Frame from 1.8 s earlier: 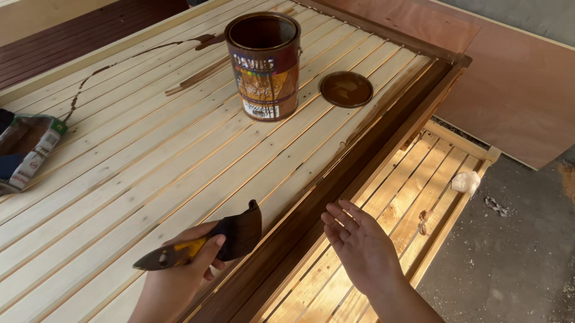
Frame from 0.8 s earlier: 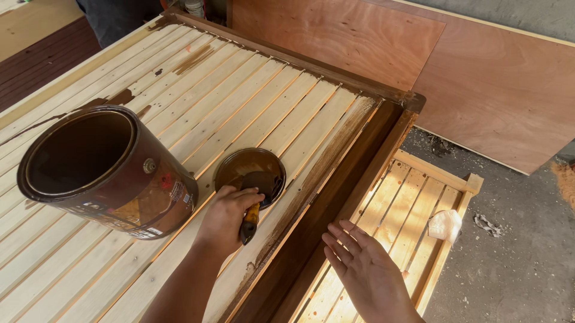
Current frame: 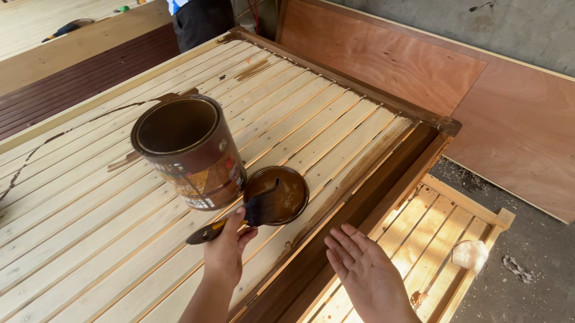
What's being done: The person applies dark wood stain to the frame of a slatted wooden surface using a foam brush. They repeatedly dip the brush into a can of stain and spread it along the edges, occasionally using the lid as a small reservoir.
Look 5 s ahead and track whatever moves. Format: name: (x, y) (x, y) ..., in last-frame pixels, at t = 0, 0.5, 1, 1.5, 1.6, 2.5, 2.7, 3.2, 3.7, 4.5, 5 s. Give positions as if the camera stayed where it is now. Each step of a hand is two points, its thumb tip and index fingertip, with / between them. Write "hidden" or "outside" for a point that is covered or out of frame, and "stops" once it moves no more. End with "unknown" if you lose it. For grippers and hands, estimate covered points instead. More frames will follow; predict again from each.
paintbrush with yellow and gray handle: (238, 218) outside outside outside outside outside outside outside outside outside outside
left hand: (239, 211)/(238, 209) outside outside outside outside outside outside outside outside outside outside
right hand: (366, 235)/(344, 228) (267, 300)/(254, 294) outside outside outside outside outside outside outside outside outside

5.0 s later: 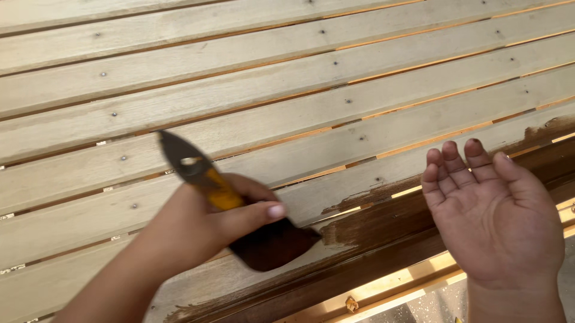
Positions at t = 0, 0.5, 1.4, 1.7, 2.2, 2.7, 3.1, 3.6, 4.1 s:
paintbrush with yellow and gray handle: (235, 206) (337, 229) (330, 212) (113, 299) (277, 210) (21, 316) (292, 215) (241, 214) (221, 205)
left hand: (282, 210)/(279, 210) (367, 233)/(358, 235) (348, 211)/(352, 215) (137, 273)/(144, 267) (284, 198)/(287, 194) (47, 265)/(48, 261) (293, 219)/(283, 215) (258, 194)/(264, 190) (234, 188)/(245, 187)
right hand: (502, 154)/(472, 147) (505, 133)/(477, 129) (475, 127)/(450, 123) (432, 124)/(409, 120) (467, 128)/(440, 123) (469, 123)/(443, 117) (527, 123)/(498, 117) (539, 101)/(511, 95) (490, 130)/(467, 127)

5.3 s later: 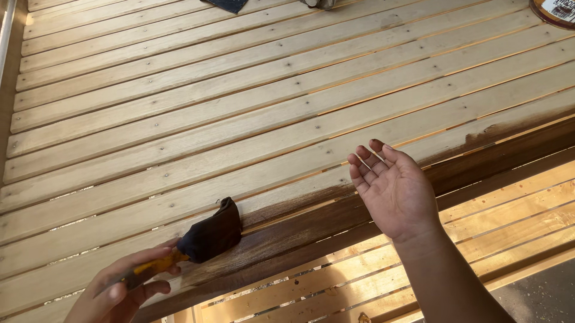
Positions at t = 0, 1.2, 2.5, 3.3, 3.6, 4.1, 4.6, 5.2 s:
paintbrush with yellow and gray handle: (175, 254) (290, 210) (298, 207) (184, 227) (198, 219) (92, 278) (279, 238) (134, 259)
left hand: (131, 274)/(166, 249) (281, 219)/(285, 214) (291, 220)/(298, 201) (161, 236)/(171, 218) (220, 209)/(206, 215) (112, 275)/(108, 280) (280, 242)/(269, 239) (162, 238)/(165, 259)
right hand: (388, 147)/(373, 146) (352, 141)/(338, 139) (418, 139)/(401, 138) (403, 140)/(388, 138) (394, 141)/(380, 140) (361, 141)/(348, 140) (362, 144)/(351, 143) (314, 150)/(305, 151)

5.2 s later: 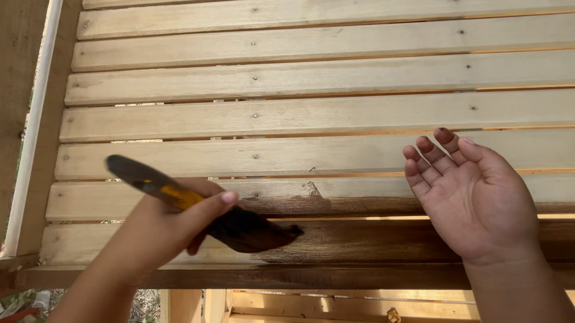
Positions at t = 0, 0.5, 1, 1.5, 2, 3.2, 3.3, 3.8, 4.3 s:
paintbrush with yellow and gray handle: (205, 208) (185, 230) (118, 212) (313, 200) (95, 197) (169, 221) (229, 220) (336, 192) (73, 199)
left hand: (240, 195)/(235, 215) (227, 225)/(227, 229) (141, 170)/(139, 204) (340, 182)/(334, 193) (121, 177)/(114, 190) (203, 211)/(195, 204) (257, 219)/(252, 208) (354, 160)/(353, 182) (76, 167)/(75, 179)
right hand: (465, 141)/(443, 136) (438, 136)/(418, 132) (424, 131)/(405, 130) (464, 118)/(440, 115) (445, 125)/(422, 121) (472, 132)/(447, 126) (477, 134)/(451, 128) (525, 129)/(495, 123) (497, 145)/(471, 137)

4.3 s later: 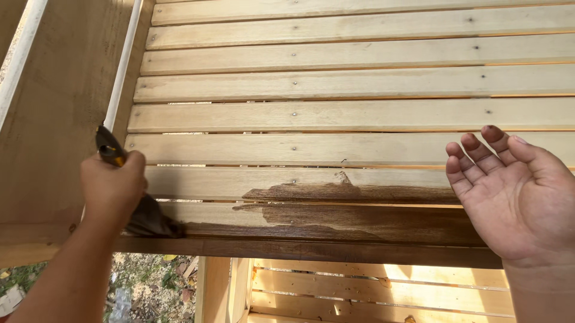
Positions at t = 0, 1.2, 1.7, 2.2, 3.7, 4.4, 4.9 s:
paintbrush with yellow and gray handle: (131, 184) (319, 168) (508, 158) outside hidden outside outside
left hand: (136, 156)/(135, 166) (295, 154)/(311, 159) (494, 135)/(495, 148) outside outside outside outside
right hand: (515, 140)/(491, 135) outside/(562, 166) outside outside outside outside outside

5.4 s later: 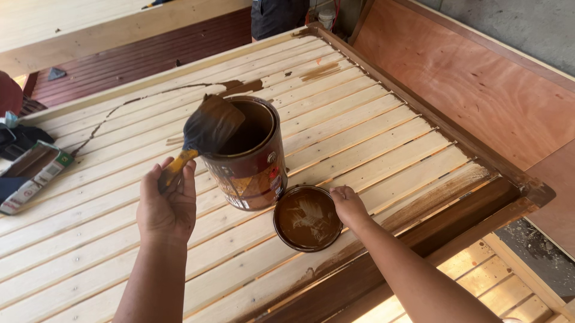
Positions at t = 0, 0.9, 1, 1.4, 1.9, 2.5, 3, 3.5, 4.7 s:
paintbrush with yellow and gray handle: (189, 153) (199, 269) (180, 278) (107, 314) outside outside outside outside outside
round stain can lid: (308, 218) (236, 253) (234, 253) (130, 291) outside stops
left hand: (155, 165)/(169, 162) (174, 272)/(183, 272) (155, 281)/(166, 281) (76, 318)/(90, 317) outside outside outside outside outside
right hand: (329, 184)/(333, 186) (272, 225)/(280, 232) (262, 220)/(273, 219) (184, 250)/(196, 252) outside outside outside outside outside

